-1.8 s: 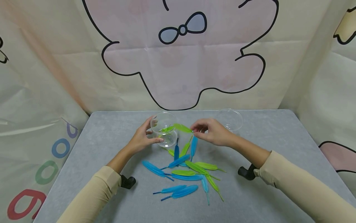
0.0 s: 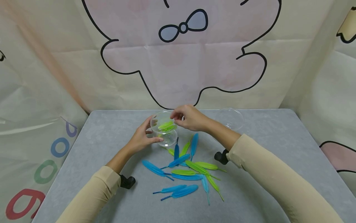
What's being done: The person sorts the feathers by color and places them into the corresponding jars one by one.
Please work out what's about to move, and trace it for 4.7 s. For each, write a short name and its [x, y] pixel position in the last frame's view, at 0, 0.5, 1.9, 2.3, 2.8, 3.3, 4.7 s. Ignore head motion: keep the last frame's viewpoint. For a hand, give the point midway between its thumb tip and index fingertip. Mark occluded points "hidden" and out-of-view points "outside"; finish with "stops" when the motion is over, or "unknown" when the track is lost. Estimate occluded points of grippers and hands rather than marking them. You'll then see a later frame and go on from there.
green feather: [208, 166] [208, 166] [208, 166] [208, 166] [208, 167] [208, 167] [191, 130]
right hand: [175, 121] [180, 124] [221, 167] [221, 168] [221, 168] [220, 169] [203, 132]

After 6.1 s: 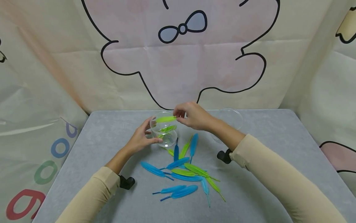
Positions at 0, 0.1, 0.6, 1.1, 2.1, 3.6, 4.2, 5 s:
green feather: [167, 120] [166, 120] [164, 137] stops
green feather: [197, 170] [197, 170] [197, 170] [197, 170] [197, 170] [198, 170] [196, 157] [181, 137]
right hand: [177, 119] [176, 120] [173, 123] [186, 130] [214, 168] [214, 176] [213, 164] [200, 142]

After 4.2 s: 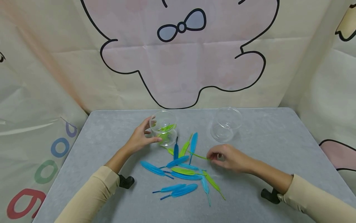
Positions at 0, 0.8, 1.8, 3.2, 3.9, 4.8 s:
green feather: [195, 155] [180, 135] [169, 116] [167, 127] [167, 127] hidden
right hand: [212, 162] [199, 140] [184, 118] [175, 121] [194, 137] [210, 175]

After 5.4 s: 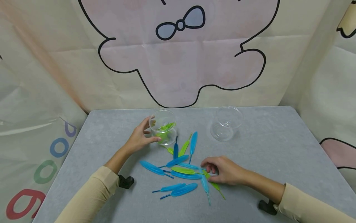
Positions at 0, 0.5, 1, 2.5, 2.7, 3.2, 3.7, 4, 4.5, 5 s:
green feather: [215, 185] [215, 185] [214, 184] [201, 147] [196, 140] [190, 125] [180, 114] [175, 107] [168, 106] [165, 116]
right hand: [206, 176] [205, 173] [205, 169] [192, 139] [189, 134] [185, 117] [176, 103] [172, 96] [168, 95] [166, 107]

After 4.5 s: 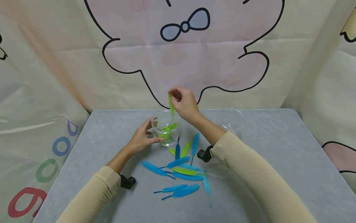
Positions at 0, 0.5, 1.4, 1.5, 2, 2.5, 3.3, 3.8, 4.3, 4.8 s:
green feather: [171, 107] [168, 117] [168, 133] hidden hidden hidden hidden hidden hidden hidden
green feather: [185, 171] [185, 171] [185, 171] [185, 171] [185, 171] [186, 171] [186, 176] [186, 172] [187, 158] [187, 141]
right hand: [171, 96] [169, 108] [189, 133] [190, 140] [197, 164] [199, 173] [199, 175] [198, 174] [200, 163] [202, 146]

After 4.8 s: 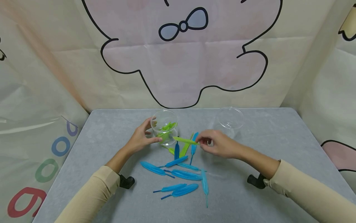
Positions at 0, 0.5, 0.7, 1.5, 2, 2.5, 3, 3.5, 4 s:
green feather: [186, 141] [184, 130] [182, 125] [169, 116] [169, 124] stops
right hand: [201, 146] [199, 134] [197, 128] [183, 117] [178, 117] [174, 118] [181, 112] [188, 124] [191, 132]

